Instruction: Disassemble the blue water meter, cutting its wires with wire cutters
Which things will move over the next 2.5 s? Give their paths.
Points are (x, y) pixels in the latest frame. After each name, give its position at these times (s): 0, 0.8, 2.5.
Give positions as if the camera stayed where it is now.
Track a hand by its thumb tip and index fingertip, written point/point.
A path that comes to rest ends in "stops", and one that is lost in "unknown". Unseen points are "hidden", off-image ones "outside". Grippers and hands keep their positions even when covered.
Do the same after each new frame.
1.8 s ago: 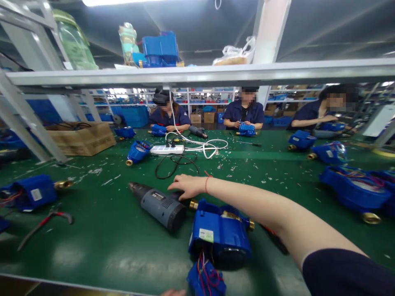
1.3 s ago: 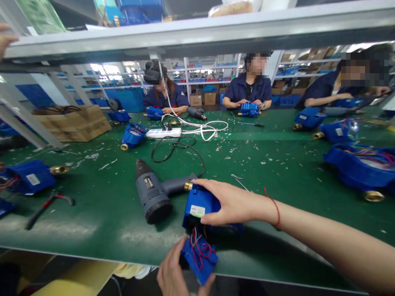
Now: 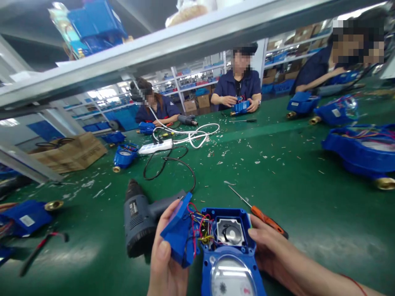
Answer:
blue water meter: (230, 257) (227, 249) (224, 253)
blue wired meter cover: (180, 231) (169, 236) (160, 252)
left hand: (164, 234)/(174, 208) (144, 237)/(166, 214) (123, 269)/(154, 228)
right hand: (245, 228)/(231, 214) (207, 196)/(201, 198) (216, 216)/(216, 220)

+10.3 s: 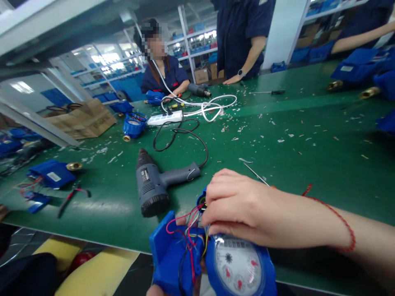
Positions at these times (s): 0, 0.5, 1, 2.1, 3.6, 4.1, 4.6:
blue water meter: (235, 251) (238, 255) (241, 259) (241, 259) (245, 261) (244, 261) (243, 265)
blue wired meter cover: hidden (191, 265) (185, 263) (183, 266) (184, 264) (183, 266) (177, 257)
right hand: (208, 232)/(207, 232) (208, 216)/(219, 227) (209, 236)/(220, 244) (214, 247)/(229, 245) (206, 242)/(217, 246) (200, 242)/(202, 243) (216, 246)/(221, 252)

